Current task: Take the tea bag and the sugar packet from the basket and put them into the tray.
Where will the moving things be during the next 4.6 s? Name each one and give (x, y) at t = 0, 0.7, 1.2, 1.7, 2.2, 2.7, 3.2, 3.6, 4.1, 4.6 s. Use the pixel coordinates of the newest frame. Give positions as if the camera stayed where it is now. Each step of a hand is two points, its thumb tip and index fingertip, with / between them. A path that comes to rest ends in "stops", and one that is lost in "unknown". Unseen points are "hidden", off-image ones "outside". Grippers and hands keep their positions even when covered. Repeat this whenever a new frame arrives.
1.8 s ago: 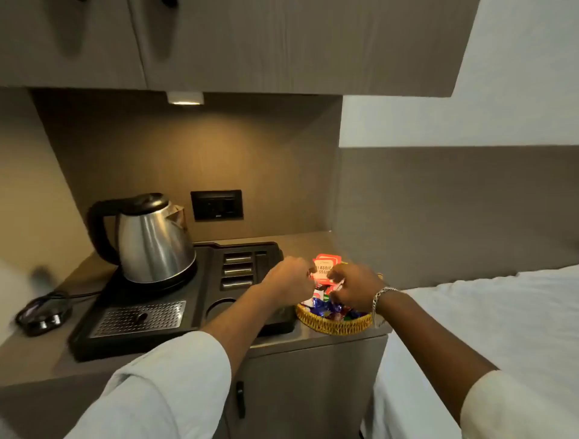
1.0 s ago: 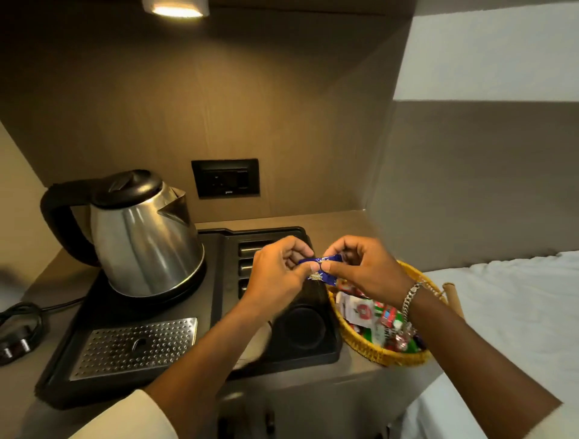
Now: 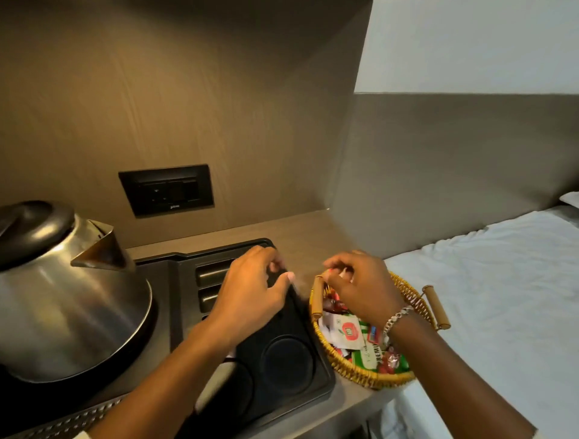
orange Classic Assam tea bag: (345, 268) (336, 252) (219, 254) stops
white sugar packets: (344, 330) (344, 330) (344, 330) (344, 330) (342, 325) (248, 265) (223, 291) (224, 292) (229, 294) (229, 294)
red coffee stick sachets: (375, 314) (375, 314) (375, 314) (375, 314) (375, 314) (375, 314) (375, 314) (364, 287) (336, 296) (293, 259)
left hand: (295, 272)/(290, 266) (329, 242)/(323, 241) (212, 243)/(210, 242) (254, 233)/(244, 218) (308, 259)/(318, 246) (248, 264)/(245, 264) (226, 288)/(216, 286) (234, 282)/(225, 273) (250, 263)/(244, 257) (282, 252)/(284, 265)
right hand: (328, 274)/(325, 266) (340, 249)/(343, 225) (293, 259)/(293, 240) (351, 325)/(349, 306) (344, 327)/(354, 317) (264, 255)/(267, 253) (374, 272)/(377, 271) (359, 294)/(360, 277) (332, 310)/(342, 302) (284, 265)/(294, 265)

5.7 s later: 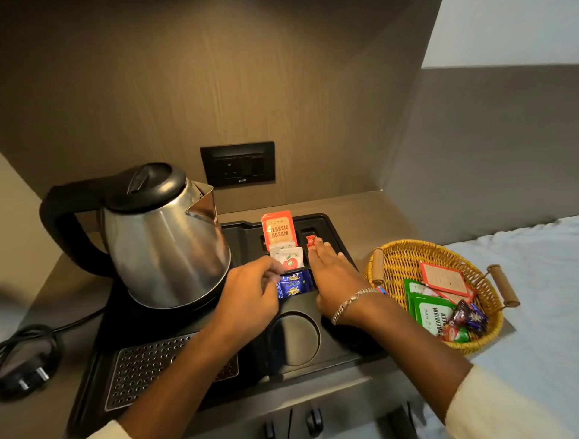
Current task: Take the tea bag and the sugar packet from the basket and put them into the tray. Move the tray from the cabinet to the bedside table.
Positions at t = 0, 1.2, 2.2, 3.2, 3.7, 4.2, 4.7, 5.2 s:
blue sachets: (294, 284) (294, 284) outside outside hidden outside outside outside
orange Classic Assam tea bag: (280, 231) (280, 231) (450, 309) outside outside outside outside outside
white sugar packets: (288, 259) (288, 259) (467, 371) outside outside outside outside outside
red coffee stick sachets: (312, 242) (325, 287) outside hidden hidden hidden outside outside
black tray: (235, 317) (236, 333) outside outside outside outside outside outside
steel electric kettle: (165, 240) (165, 240) (259, 321) outside outside outside outside outside
left hand: (272, 279)/(280, 273) (83, 389)/(93, 400) unknown
right hand: (318, 294)/(312, 241) (373, 335)/(379, 302) outside unknown

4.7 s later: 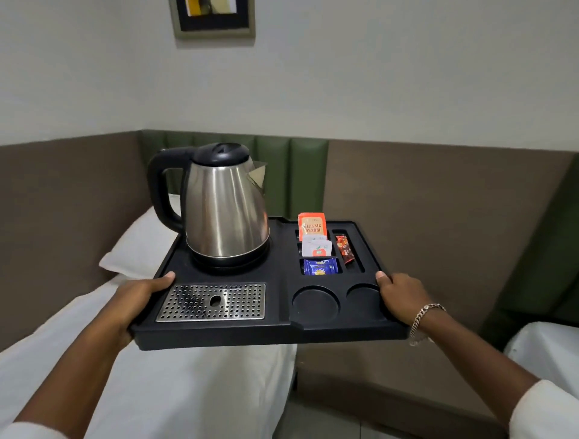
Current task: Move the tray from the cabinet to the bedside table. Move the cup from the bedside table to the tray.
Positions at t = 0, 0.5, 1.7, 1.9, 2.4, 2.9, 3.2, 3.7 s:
blue sachets: (320, 266) (348, 263) (399, 345) (399, 346) (399, 346) (399, 346) hidden hidden
orange Classic Assam tea bag: (312, 226) (342, 236) (398, 321) stops
white sugar packets: (317, 247) (345, 251) (399, 333) stops
red coffee stick sachets: (345, 249) (363, 252) (414, 337) stops
black tray: (273, 283) (320, 271) (378, 341) stops
steel electric kettle: (225, 204) (292, 228) (359, 307) stops
white cup: (436, 331) (436, 331) (436, 331) (436, 331) (436, 331) (437, 330) (439, 328) (413, 341)
white cup: (460, 334) (460, 334) (460, 334) (460, 334) (460, 334) (458, 333) (460, 339) (442, 350)
left hand: (177, 273)/(177, 286) (270, 261)/(269, 273) (338, 330)/(333, 333) (336, 331)/(332, 332) (395, 340)/(393, 343) (444, 340)/(435, 324) (443, 334)/(436, 318) (420, 350)/(410, 331)
right hand: (381, 270)/(385, 290) (385, 270)/(386, 281) (428, 358)/(430, 365) (429, 358)/(431, 366) (446, 344)/(449, 343) (455, 337)/(463, 325) (453, 339)/(466, 332) (433, 352)/(445, 343)

